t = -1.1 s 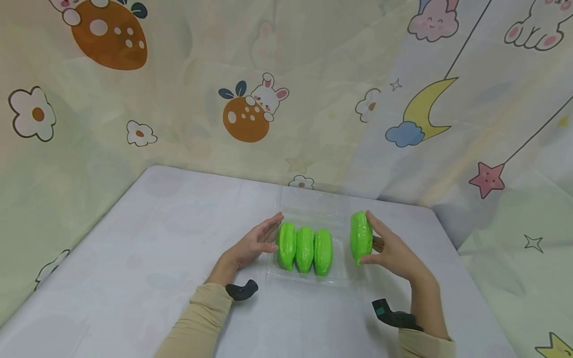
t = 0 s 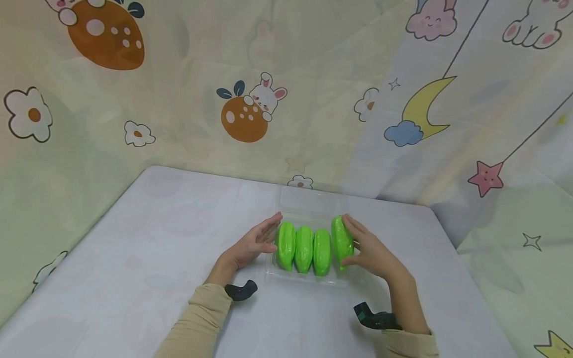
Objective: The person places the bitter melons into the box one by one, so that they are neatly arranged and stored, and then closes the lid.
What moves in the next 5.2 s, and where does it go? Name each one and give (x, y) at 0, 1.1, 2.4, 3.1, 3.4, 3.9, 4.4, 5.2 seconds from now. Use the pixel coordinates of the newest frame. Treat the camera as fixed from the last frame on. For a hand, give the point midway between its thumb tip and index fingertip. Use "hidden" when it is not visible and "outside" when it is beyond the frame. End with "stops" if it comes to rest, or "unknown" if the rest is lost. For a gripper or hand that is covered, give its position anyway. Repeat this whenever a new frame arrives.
green bitter melon: (342, 242) (340, 249) (341, 254) stops
right hand: (344, 241) (341, 242) (344, 249) (344, 250) (344, 250) (355, 228) (357, 211) (349, 217)

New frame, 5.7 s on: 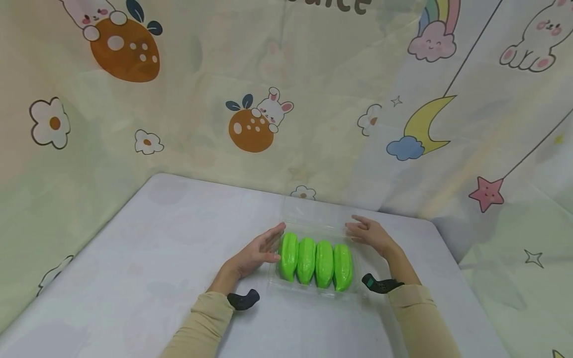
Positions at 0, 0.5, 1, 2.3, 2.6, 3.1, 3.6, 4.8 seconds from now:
left hand: (284, 242) (284, 242) (284, 241) (281, 237) (281, 235) (281, 235) (280, 238) (278, 254)
right hand: (353, 222) (356, 218) (357, 220) (362, 234) (362, 238) (363, 244) (364, 254) (365, 270)

